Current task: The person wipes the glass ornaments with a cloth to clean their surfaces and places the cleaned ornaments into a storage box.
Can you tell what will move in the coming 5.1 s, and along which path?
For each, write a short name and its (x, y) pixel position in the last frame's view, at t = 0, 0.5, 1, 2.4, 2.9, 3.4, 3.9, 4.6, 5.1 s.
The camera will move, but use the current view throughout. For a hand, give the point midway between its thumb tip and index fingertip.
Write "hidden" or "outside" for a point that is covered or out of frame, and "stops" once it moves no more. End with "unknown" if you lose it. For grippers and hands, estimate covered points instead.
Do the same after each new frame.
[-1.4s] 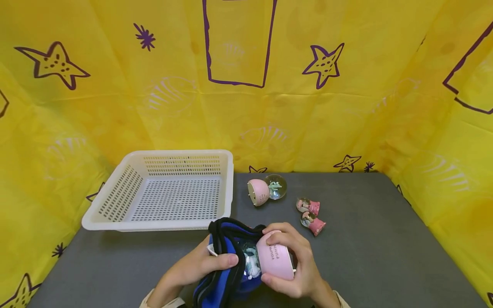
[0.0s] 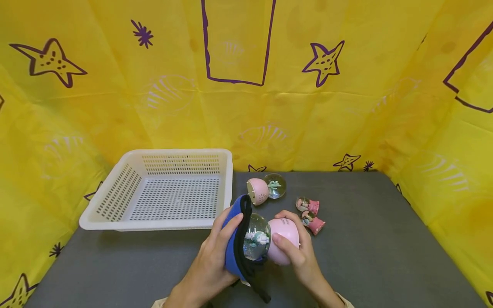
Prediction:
blue cloth with black trim: (238, 241) (238, 248) (228, 264) (236, 256) (227, 251) (231, 256) (230, 256) (230, 257) (224, 251)
large snow globe with pink base: (270, 239) (263, 247) (263, 254) (267, 238) (257, 246) (261, 254) (267, 246) (266, 250) (270, 258)
left hand: (242, 242) (252, 256) (244, 255) (247, 241) (242, 236) (246, 244) (244, 243) (244, 241) (235, 232)
right hand: (273, 229) (262, 240) (265, 252) (280, 227) (263, 243) (259, 245) (269, 236) (270, 249) (274, 251)

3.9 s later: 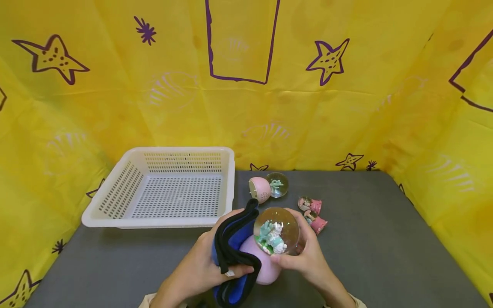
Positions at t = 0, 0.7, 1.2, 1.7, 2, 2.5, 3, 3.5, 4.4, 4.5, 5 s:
large snow globe with pink base: (269, 245) (268, 248) (272, 257) (274, 247) (271, 246) (269, 247) (269, 258) (269, 257) (274, 245) (272, 245) (263, 242)
left hand: (247, 242) (246, 240) (237, 231) (248, 246) (243, 243) (251, 245) (245, 249) (248, 244) (251, 251) (250, 251) (244, 244)
right hand: (272, 235) (272, 248) (276, 250) (277, 241) (276, 241) (274, 245) (273, 254) (273, 255) (280, 235) (278, 235) (266, 237)

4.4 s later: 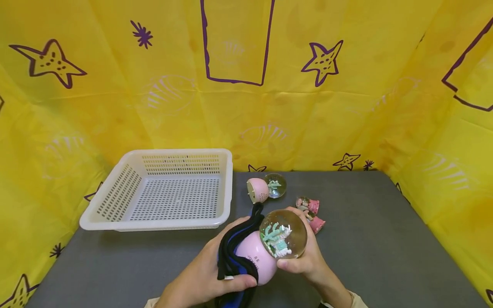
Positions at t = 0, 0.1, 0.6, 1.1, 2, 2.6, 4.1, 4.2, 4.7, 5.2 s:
blue cloth with black trim: (233, 256) (231, 256) (226, 250) (231, 245) (220, 255) (234, 244) (223, 249) (222, 250) (214, 258) (211, 255)
large snow globe with pink base: (272, 245) (270, 245) (261, 241) (262, 242) (260, 254) (262, 248) (259, 253) (259, 255) (255, 264) (253, 254)
left hand: (249, 250) (248, 250) (242, 244) (246, 249) (234, 236) (248, 250) (241, 251) (240, 250) (229, 236) (226, 249)
right hand: (277, 235) (276, 235) (264, 237) (269, 230) (265, 256) (265, 248) (264, 256) (263, 260) (259, 270) (262, 253)

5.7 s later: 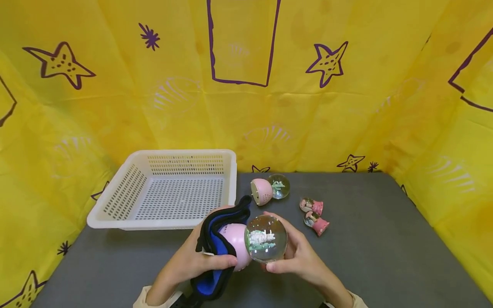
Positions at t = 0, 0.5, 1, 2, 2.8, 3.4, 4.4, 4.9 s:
blue cloth with black trim: (216, 248) (229, 246) (224, 254) (230, 242) (219, 255) (220, 250) (217, 250) (219, 242)
large snow globe with pink base: (255, 241) (262, 246) (258, 255) (265, 251) (255, 262) (257, 254) (250, 268) (259, 247)
left hand: (233, 237) (246, 246) (240, 236) (243, 245) (235, 232) (236, 234) (231, 229) (229, 223)
right hand: (262, 241) (262, 242) (254, 263) (262, 255) (252, 278) (256, 265) (254, 276) (262, 254)

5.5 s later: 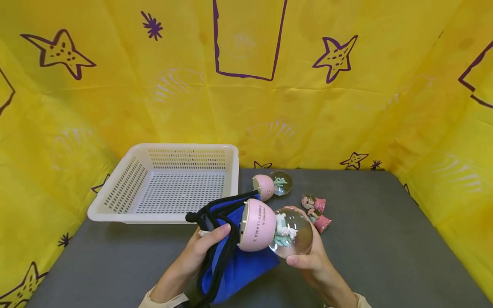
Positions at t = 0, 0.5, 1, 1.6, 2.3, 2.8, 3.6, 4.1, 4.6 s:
blue cloth with black trim: (230, 248) (228, 248) (217, 231) (228, 241) (218, 243) (223, 242) (176, 221) (158, 212) (153, 212)
large snow globe with pink base: (277, 229) (275, 230) (274, 234) (268, 238) (265, 243) (256, 246) (231, 213) (226, 181) (207, 186)
left hand: (229, 230) (232, 224) (217, 207) (235, 222) (230, 222) (233, 237) (179, 206) (152, 199) (146, 197)
right hand: (284, 231) (281, 234) (282, 237) (272, 243) (268, 244) (259, 246) (243, 211) (230, 180) (207, 188)

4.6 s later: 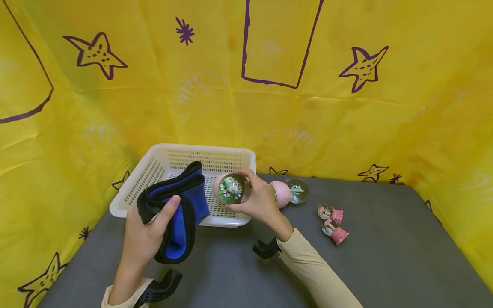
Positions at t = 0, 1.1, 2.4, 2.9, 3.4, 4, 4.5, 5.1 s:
blue cloth with black trim: (177, 211) (183, 213) (191, 214) (191, 214) (194, 215) (202, 219) stops
large snow globe with pink base: (230, 189) (225, 198) (231, 198) stops
medium snow globe with pink base: (289, 192) (289, 192) (289, 192) (290, 193) (301, 200) (304, 199) (301, 197) (296, 198)
left hand: (172, 197) (180, 199) (186, 199) (188, 200) (192, 201) (201, 204) stops
right hand: (226, 191) (218, 194) (261, 183) (272, 192) (285, 194) (306, 193) (300, 197) (295, 200)

